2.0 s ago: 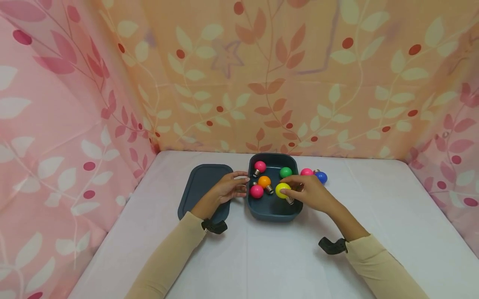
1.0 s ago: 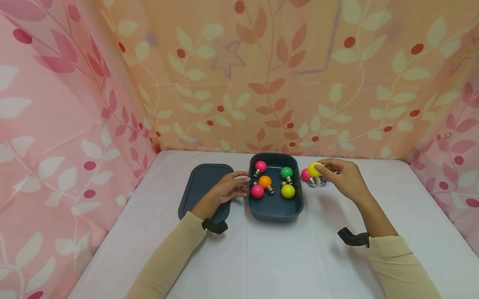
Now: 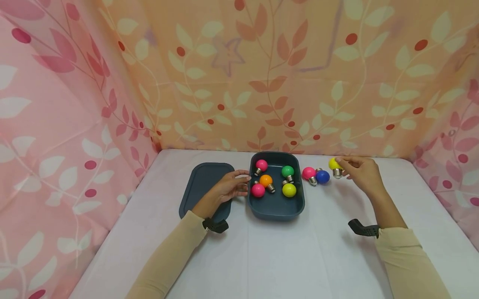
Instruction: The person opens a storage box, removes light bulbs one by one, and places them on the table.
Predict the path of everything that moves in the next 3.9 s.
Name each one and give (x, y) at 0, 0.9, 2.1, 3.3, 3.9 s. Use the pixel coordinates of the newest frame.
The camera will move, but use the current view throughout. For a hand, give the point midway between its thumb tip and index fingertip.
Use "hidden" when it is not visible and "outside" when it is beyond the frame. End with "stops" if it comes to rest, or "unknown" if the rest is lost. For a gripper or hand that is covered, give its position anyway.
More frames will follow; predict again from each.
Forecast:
yellow light bulb: (335, 165) (335, 170) (332, 173) stops
right hand: (339, 159) (338, 166) (335, 169) (342, 164) (325, 161)

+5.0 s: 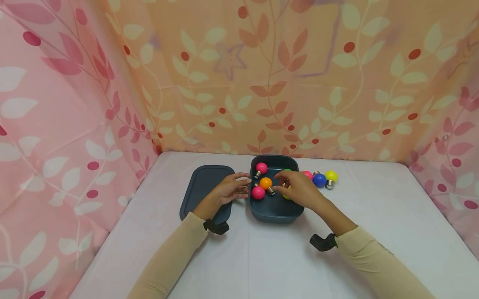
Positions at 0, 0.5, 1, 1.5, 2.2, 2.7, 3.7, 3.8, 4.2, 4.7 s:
pink light bulb: (257, 192) (257, 192) (257, 192) (258, 195) (260, 194) (267, 192) (293, 180) (297, 178) (313, 171) (328, 170)
right hand: (274, 185) (262, 192) (258, 191) (255, 196) (257, 196) (264, 193) (294, 182) (298, 179) (314, 172) (330, 169)

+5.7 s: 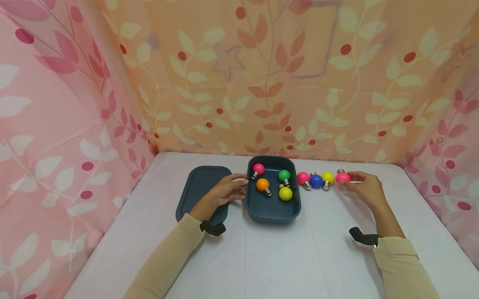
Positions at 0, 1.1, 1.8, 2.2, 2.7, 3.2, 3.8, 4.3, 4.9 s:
right hand: (345, 178) (343, 183) (352, 173) (353, 167) (327, 169) (304, 174) (278, 177) (267, 179) (261, 181)

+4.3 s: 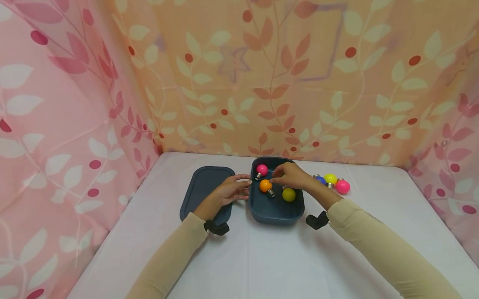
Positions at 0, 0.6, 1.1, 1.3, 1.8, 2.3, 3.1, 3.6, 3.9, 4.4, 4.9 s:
orange light bulb: (266, 187) (266, 187) (264, 187) (264, 187) (267, 183) (273, 182) (290, 182) (305, 183) (314, 183) (320, 186) (318, 192)
right hand: (271, 180) (265, 182) (262, 187) (262, 187) (266, 182) (272, 180) (291, 180) (305, 182) (315, 181) (323, 184) (320, 189)

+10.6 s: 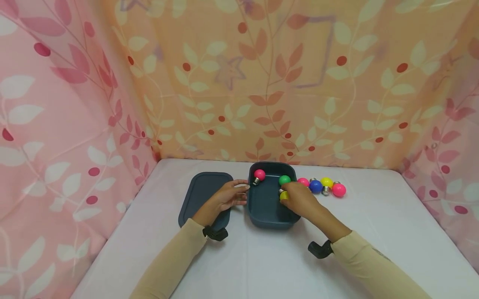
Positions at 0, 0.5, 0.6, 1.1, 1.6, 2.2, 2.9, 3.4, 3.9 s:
yellow light bulb: (284, 196) (279, 200) (278, 200) (279, 195) (288, 192) (304, 189) (321, 194) (323, 198) (323, 202)
right hand: (280, 197) (276, 201) (275, 201) (276, 196) (286, 193) (305, 190) (323, 193) (324, 197) (323, 200)

